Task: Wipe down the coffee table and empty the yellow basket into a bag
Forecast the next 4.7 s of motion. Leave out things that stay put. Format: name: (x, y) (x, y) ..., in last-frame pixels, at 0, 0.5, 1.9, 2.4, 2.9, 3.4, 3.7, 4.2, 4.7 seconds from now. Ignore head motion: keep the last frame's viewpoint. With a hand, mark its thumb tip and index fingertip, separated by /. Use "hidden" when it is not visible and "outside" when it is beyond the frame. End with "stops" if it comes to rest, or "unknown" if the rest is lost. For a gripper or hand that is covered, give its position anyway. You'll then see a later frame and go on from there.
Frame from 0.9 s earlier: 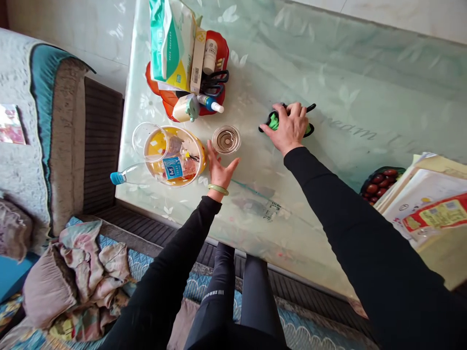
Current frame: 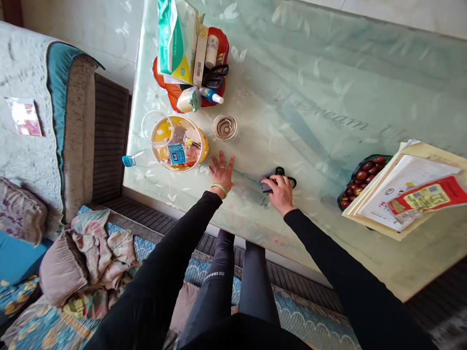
grey and green cleaning cloth: (277, 182) (275, 201) (326, 71) (290, 85) (292, 65) (293, 61) (293, 82) (296, 58) (304, 32)
left hand: (231, 186)/(232, 156) (230, 185)/(231, 155) (260, 152)/(262, 114) (262, 140)/(263, 115) (262, 139)/(264, 115) (259, 131)/(264, 116) stops
right hand: (270, 188)/(260, 180) (272, 209)/(260, 202) (315, 81)/(307, 72) (287, 89)/(274, 88) (294, 70)/(282, 66) (294, 72)/(283, 70) (294, 80)/(283, 79) (296, 62)/(286, 60) (302, 44)/(292, 42)

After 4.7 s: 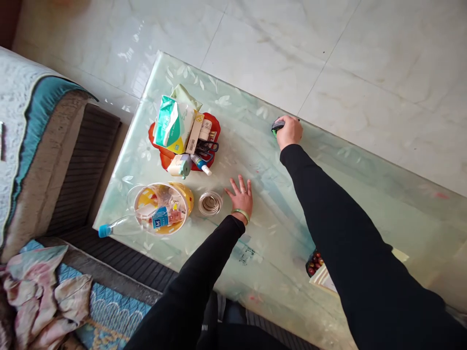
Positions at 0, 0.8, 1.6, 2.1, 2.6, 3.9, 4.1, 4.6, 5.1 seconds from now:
grey and green cleaning cloth: (282, 126) (276, 120) (302, 132) (308, 122) (307, 128) (301, 132) (310, 145) (315, 150) (325, 128)
left hand: (243, 194)/(249, 179) (243, 194)/(249, 180) (242, 194)/(248, 180) (243, 198)/(248, 180) (243, 202)/(247, 180) (243, 202)/(247, 180) (244, 203)/(246, 179) (259, 195)/(268, 161) (258, 189)/(270, 159)
right hand: (281, 134)/(273, 130) (275, 125)/(267, 121) (300, 130)/(295, 128) (305, 126)/(301, 123) (303, 128)/(299, 125) (301, 136)/(295, 128) (311, 143)/(306, 138) (316, 150)/(310, 145) (319, 126)/(315, 121)

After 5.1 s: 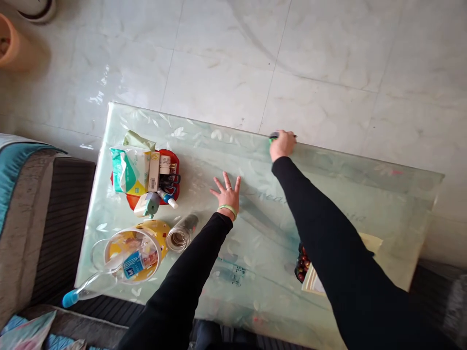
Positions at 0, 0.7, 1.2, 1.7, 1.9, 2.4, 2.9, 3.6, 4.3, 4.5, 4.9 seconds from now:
grey and green cleaning cloth: (279, 138) (283, 142) (286, 142) (269, 138) (286, 143) (283, 141) (297, 143) (313, 146) (260, 136) (299, 148) (257, 144)
right hand: (273, 138)/(270, 133) (278, 138)/(275, 137) (276, 139)/(276, 138) (272, 137)/(271, 136) (277, 139)/(278, 138) (278, 139)/(277, 138) (291, 142)/(291, 140) (306, 146)/(303, 142) (268, 138)/(262, 133) (298, 149)/(294, 144) (262, 147)/(257, 142)

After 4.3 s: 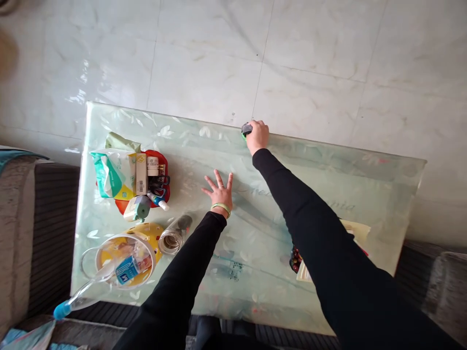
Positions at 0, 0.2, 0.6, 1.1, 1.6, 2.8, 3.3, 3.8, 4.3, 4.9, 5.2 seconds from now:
grey and green cleaning cloth: (249, 130) (288, 142) (246, 139) (312, 152) (259, 134) (232, 136) (347, 158) (289, 156) (241, 165) (244, 179) (237, 245)
left hand: (228, 206)/(230, 173) (228, 206)/(230, 173) (229, 207)/(230, 172) (229, 206)/(231, 172) (228, 206)/(230, 173) (229, 204)/(230, 175) (230, 207)/(229, 171) (230, 207)/(228, 170) (228, 207)/(226, 175) (216, 265)/(191, 253) (199, 233)/(162, 229)
right hand: (256, 132)/(250, 127) (286, 142)/(282, 138) (251, 142)/(245, 137) (312, 150)/(311, 141) (261, 144)/(254, 130) (226, 151)/(220, 137) (326, 159)/(326, 142) (288, 167)/(281, 156) (237, 178)/(230, 165) (234, 191)/(229, 175) (237, 258)/(223, 252)

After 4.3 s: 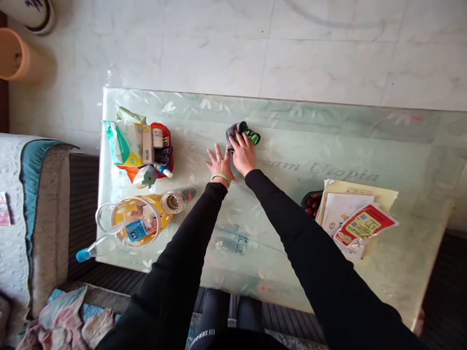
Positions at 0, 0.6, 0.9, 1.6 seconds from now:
grey and green cleaning cloth: (242, 136) (246, 150) (241, 220) (223, 213)
left hand: (231, 181)/(228, 149) (218, 236)/(194, 223) (201, 203)/(166, 197) unknown
right hand: (238, 150)/(231, 137) (235, 165)/(231, 148) (240, 232)/(227, 227) (220, 225)/(209, 217)

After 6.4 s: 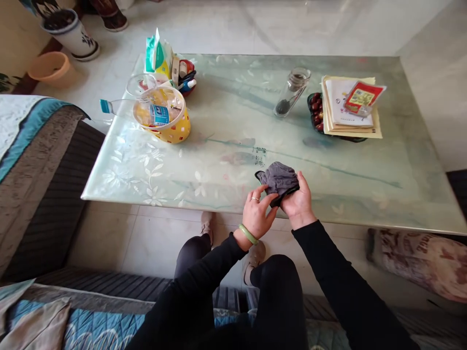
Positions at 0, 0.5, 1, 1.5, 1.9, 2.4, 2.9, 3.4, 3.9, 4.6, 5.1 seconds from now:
grey and green cleaning cloth: (278, 181) (271, 184) (276, 185) (274, 188) (274, 148) (274, 180) (273, 172) (271, 163) (274, 190) (289, 122) (242, 154)
left hand: (273, 206)/(276, 195) (256, 188)/(256, 181) (268, 205)/(276, 197) (266, 194)/(270, 183) (262, 183)/(261, 171) (260, 179)/(256, 169) (252, 168)/(251, 164) (273, 181)/(271, 172) (267, 177)/(271, 174) (262, 176)/(267, 172) (237, 164)/(230, 156)
right hand: (301, 168)/(285, 169) (262, 190)/(266, 188) (278, 174)/(282, 169) (263, 189)/(263, 185) (258, 136)/(262, 135) (261, 180)/(264, 178) unknown

